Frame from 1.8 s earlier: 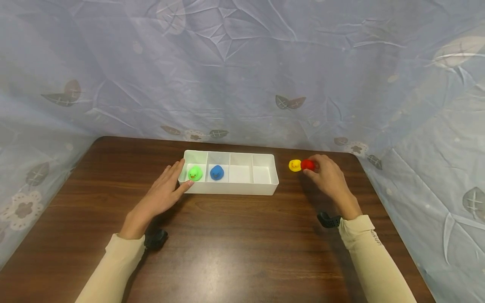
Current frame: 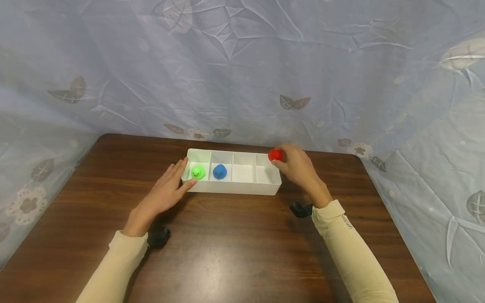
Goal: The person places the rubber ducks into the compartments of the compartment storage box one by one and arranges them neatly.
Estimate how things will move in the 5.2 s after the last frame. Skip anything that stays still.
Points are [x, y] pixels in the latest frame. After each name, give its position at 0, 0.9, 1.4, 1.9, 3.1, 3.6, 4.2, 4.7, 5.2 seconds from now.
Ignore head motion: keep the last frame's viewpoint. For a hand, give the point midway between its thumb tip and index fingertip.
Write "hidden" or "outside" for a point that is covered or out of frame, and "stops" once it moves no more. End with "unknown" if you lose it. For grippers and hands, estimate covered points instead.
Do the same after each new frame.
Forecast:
red rubber duck: [275, 155] [249, 158] [243, 161] [241, 164] [239, 174] stops
right hand: [273, 157] [247, 160] [240, 164] [239, 166] [239, 165] [237, 168] [238, 171] [239, 165] [252, 160]

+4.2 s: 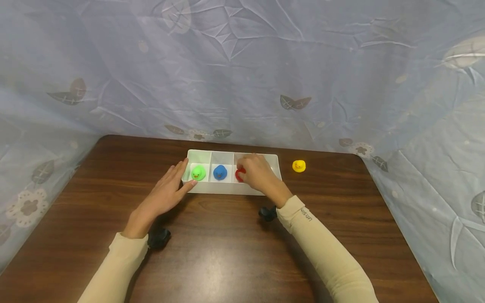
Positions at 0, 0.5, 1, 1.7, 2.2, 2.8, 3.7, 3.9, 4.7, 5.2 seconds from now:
right hand: [238, 171] [239, 165] [252, 161] [273, 157] [290, 160] [300, 165] stops

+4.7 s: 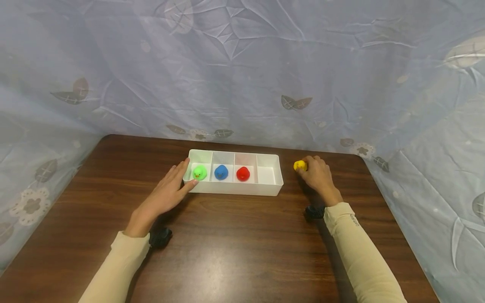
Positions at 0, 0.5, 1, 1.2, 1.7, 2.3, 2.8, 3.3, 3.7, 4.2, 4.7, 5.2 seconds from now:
yellow rubber duck: [300, 166] [300, 166] [301, 162] [300, 161] [295, 157] [287, 156] [283, 157] [274, 161] [270, 164] [265, 168] stops
right hand: [300, 165] [298, 165] [300, 161] [299, 160] [293, 157] [285, 156] [280, 158] [271, 162] [267, 166] [263, 169] stops

